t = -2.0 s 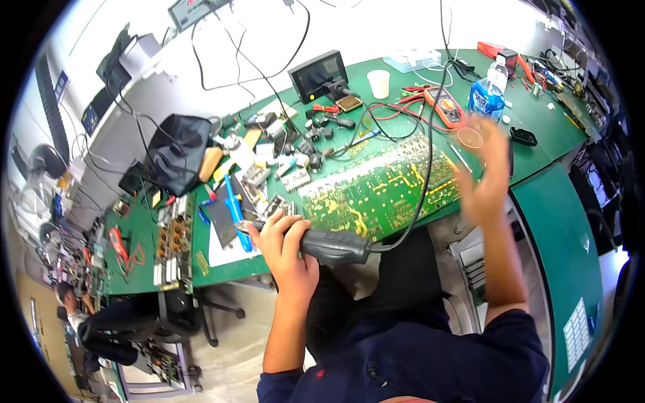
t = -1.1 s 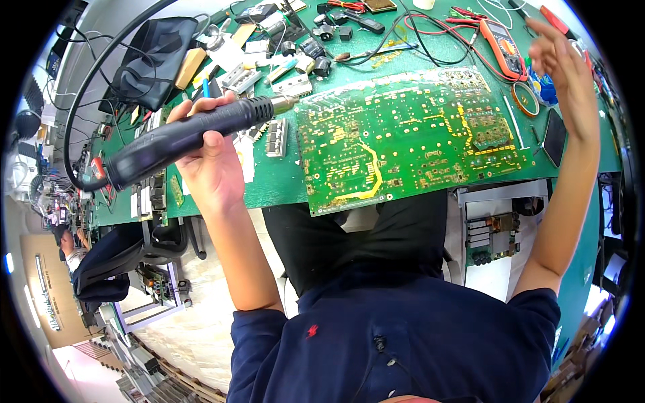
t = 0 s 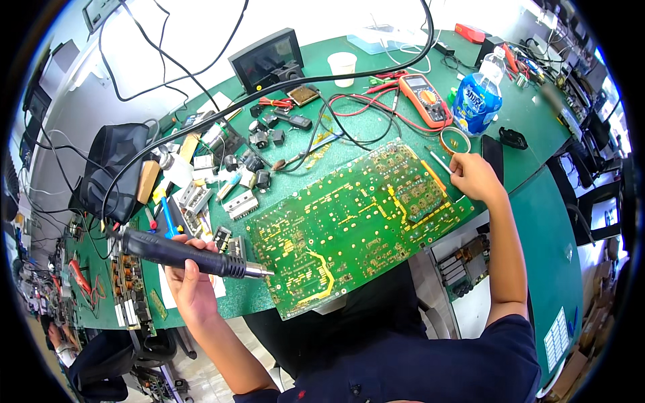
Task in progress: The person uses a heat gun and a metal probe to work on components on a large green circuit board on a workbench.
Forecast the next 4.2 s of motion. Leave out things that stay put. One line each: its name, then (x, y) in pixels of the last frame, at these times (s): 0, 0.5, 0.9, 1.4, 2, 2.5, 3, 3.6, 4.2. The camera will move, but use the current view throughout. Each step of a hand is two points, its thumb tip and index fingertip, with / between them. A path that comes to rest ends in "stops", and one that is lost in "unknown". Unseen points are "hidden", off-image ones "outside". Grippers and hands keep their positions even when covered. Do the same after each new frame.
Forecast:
black heat gun: (197, 259) (174, 233) (178, 220) (184, 205) (197, 207) (207, 212) (209, 217) (218, 222) (228, 221)
silver metal probe with blade tip: (441, 163) (457, 143) (469, 154) (314, 233) (294, 250) (291, 249) (293, 251) (296, 248) (293, 219)
left hand: (190, 263)/(180, 234) (166, 238)/(169, 212) (159, 219)/(161, 201) (158, 209)/(163, 186) (149, 214)/(160, 191) (154, 210)/(171, 187) (157, 211)/(172, 188) (165, 212)/(181, 187) (158, 214)/(171, 189)
right hand: (457, 176)/(457, 172) (465, 155)/(465, 152) (481, 176)/(474, 157) (337, 247)/(336, 215) (310, 267)/(289, 256) (311, 270)/(287, 252) (316, 272)/(285, 256) (322, 268)/(288, 253) (320, 212)/(307, 209)

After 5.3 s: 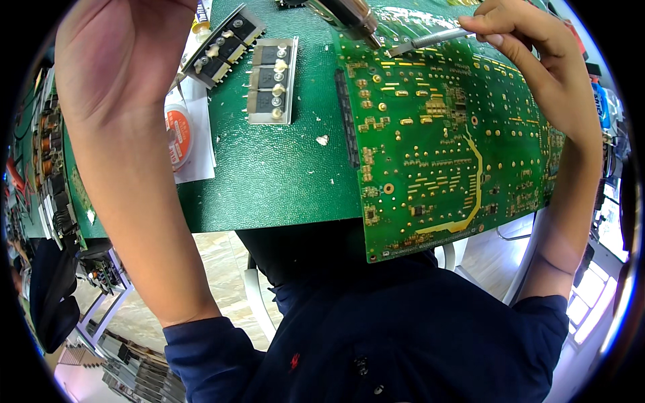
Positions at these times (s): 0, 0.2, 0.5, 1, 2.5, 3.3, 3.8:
silver metal probe with blade tip: (459, 33) (455, 43) (467, 59) (451, 25) (426, 99) (456, 87) (441, 88)
right hand: (485, 33)/(467, 22) (499, 52)/(477, 36) (504, 72)/(483, 54) (480, 25)/(461, 15) (459, 149)/(434, 97) (485, 115)/(454, 75) (478, 122)/(444, 79)

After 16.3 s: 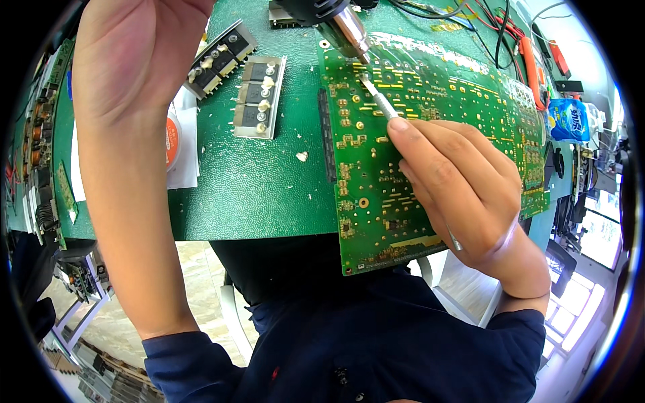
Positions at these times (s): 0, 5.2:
black heat gun: (324, 10) (311, 11)

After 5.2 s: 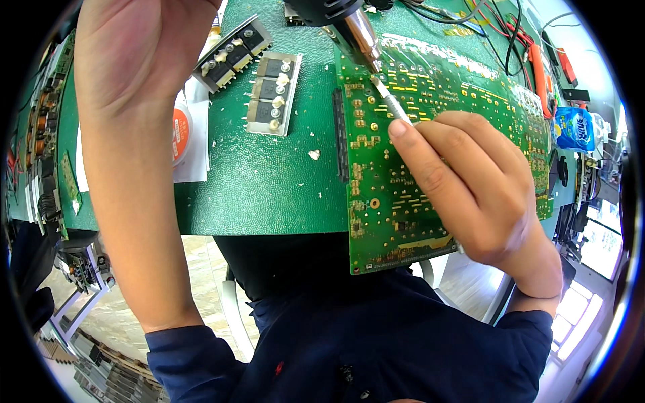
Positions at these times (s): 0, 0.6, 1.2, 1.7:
silver metal probe with blade tip: (400, 114) (456, 124) (453, 136) (399, 104)
right hand: (428, 166)/(404, 119) (455, 135)/(427, 100) (439, 145)/(415, 99) (430, 152)/(402, 116)

